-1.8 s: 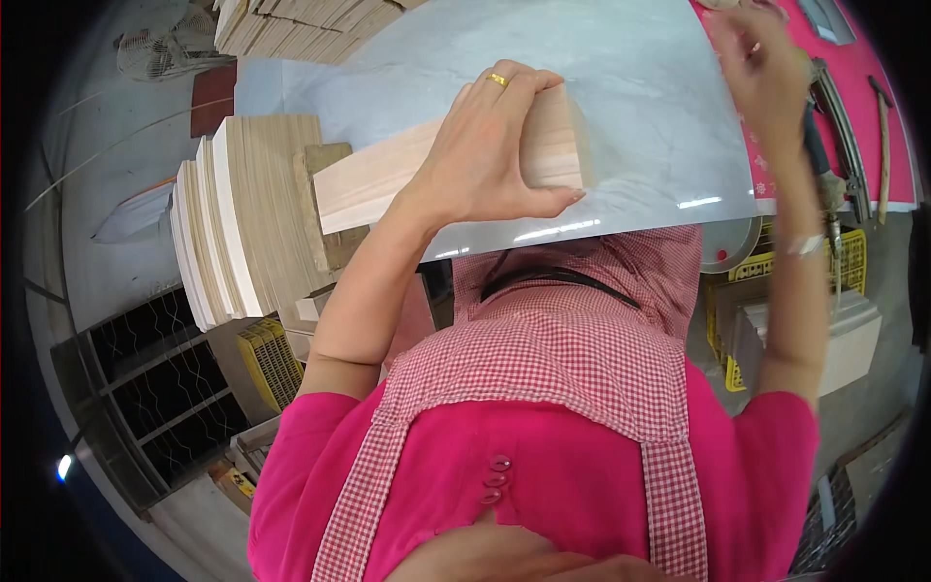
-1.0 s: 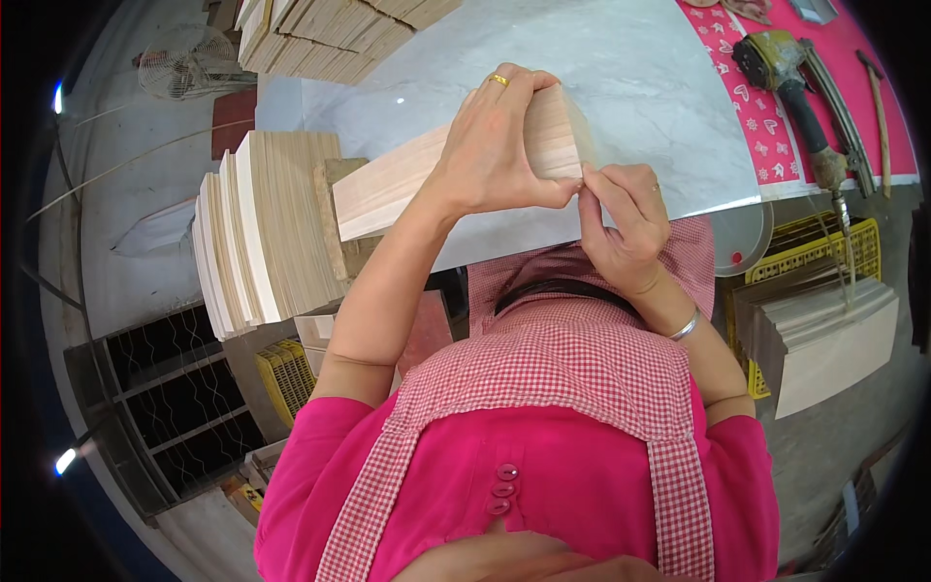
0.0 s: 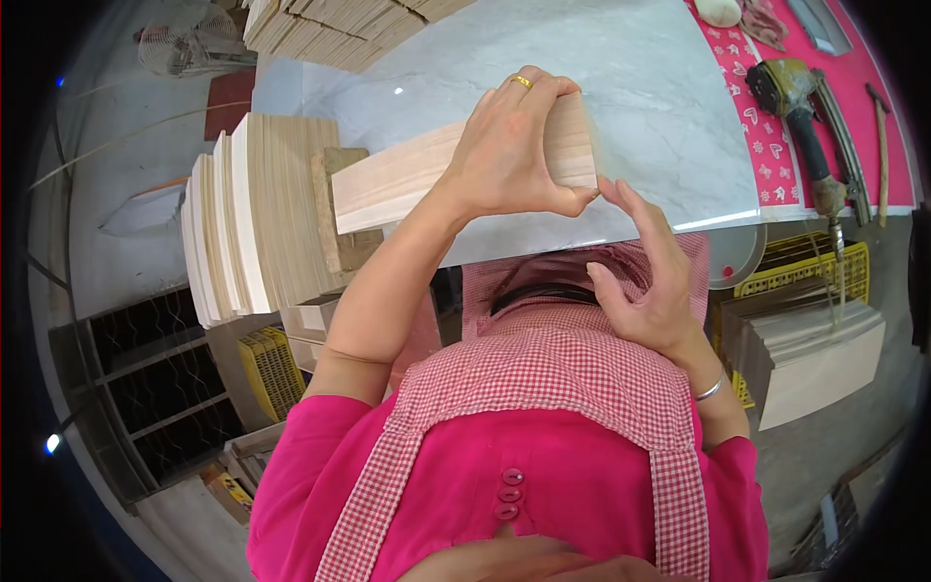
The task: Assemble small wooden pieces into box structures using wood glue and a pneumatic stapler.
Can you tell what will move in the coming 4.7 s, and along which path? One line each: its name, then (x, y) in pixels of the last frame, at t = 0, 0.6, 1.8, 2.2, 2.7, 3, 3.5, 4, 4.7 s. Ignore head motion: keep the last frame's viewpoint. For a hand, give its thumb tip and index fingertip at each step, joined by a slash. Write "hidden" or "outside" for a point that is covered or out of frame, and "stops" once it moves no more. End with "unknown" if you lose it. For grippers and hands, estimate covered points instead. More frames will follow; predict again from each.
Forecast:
U-shaped wooden box frame: (463, 164) (433, 176) (444, 175) (437, 176) (432, 177) (432, 180) (436, 187) (504, 182) (492, 194)
pneumatic stapler: (803, 124) (799, 95) (715, 143) (694, 97) (635, 52) (624, 56) (825, 72) (802, 104) (781, 123)
white glue bottle with red nozzle: (717, 10) (717, 10) (717, 10) (717, 10) (717, 10) (717, 10) (717, 10) (717, 10) outside
left hand: (579, 186)/(571, 95) (598, 172)/(580, 87) (614, 179)/(595, 102) (616, 184)/(575, 104) (620, 192)/(580, 107) (622, 196)/(580, 113) (490, 140)/(453, 91) (553, 219)/(548, 197) (577, 205)/(546, 143)
right hand: (602, 266)/(621, 182) (807, 133)/(824, 102) (747, 205)/(748, 128) (746, 163)/(739, 93) (701, 93)/(702, 42) (698, 97)/(694, 44) (844, 132)/(844, 84) (793, 74)/(813, 50) unknown

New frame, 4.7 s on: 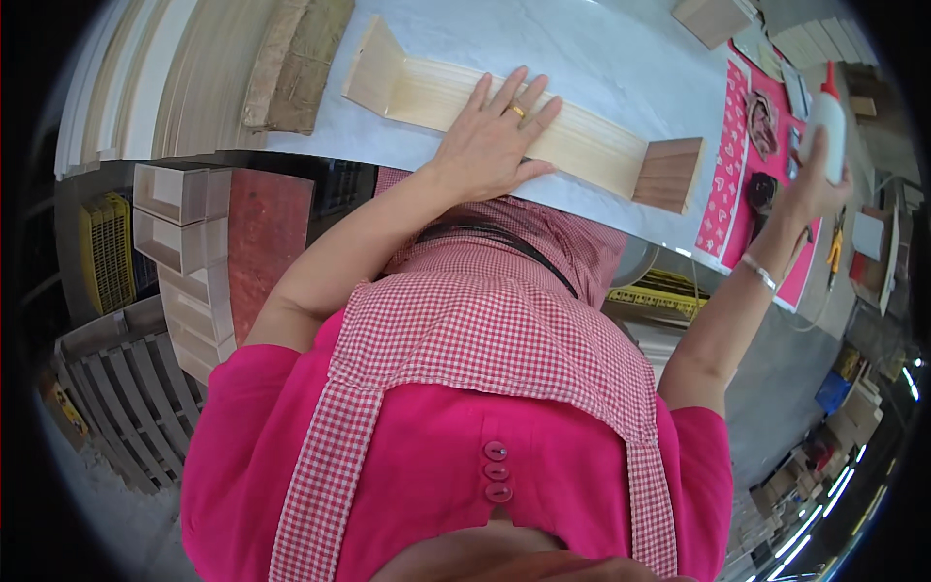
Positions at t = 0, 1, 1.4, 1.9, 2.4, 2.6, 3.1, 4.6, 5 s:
white glue bottle with red nozzle: (826, 131) (448, 93) (484, 48) (636, 28) (761, 253) (754, 246) (764, 189) (751, 89) (751, 89)
left hand: (550, 166)/(558, 100) (570, 156)/(570, 108) (574, 171)/(568, 101) (566, 172)/(568, 108) (512, 141)/(521, 84) unknown
right hand: (817, 126)/(830, 148) (480, 98)/(533, 53) (504, 50)/(553, 22) (671, 52)/(693, 47) (782, 268)/(797, 240) (767, 251)/(786, 229) (766, 187)/(795, 183) (758, 118)/(764, 129) (776, 120)/(768, 104)

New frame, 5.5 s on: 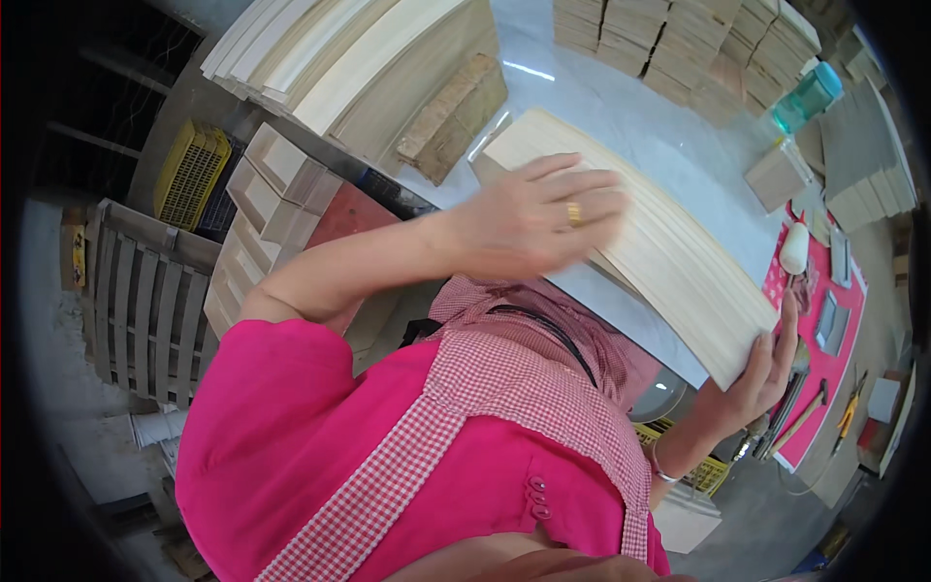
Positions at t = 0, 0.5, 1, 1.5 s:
U-shaped wooden box frame: (601, 265) (587, 229) (571, 193) (591, 216)
long pale wooden plank: (640, 233) (579, 209) (535, 208) (590, 210)
left hand: (581, 265)/(624, 223) (676, 344)/(732, 279) (635, 298)/(683, 227) (649, 295)/(701, 237)
right hand: (770, 327)/(788, 291) (736, 317)/(769, 294) (644, 301)/(688, 246) (636, 304)/(679, 247)

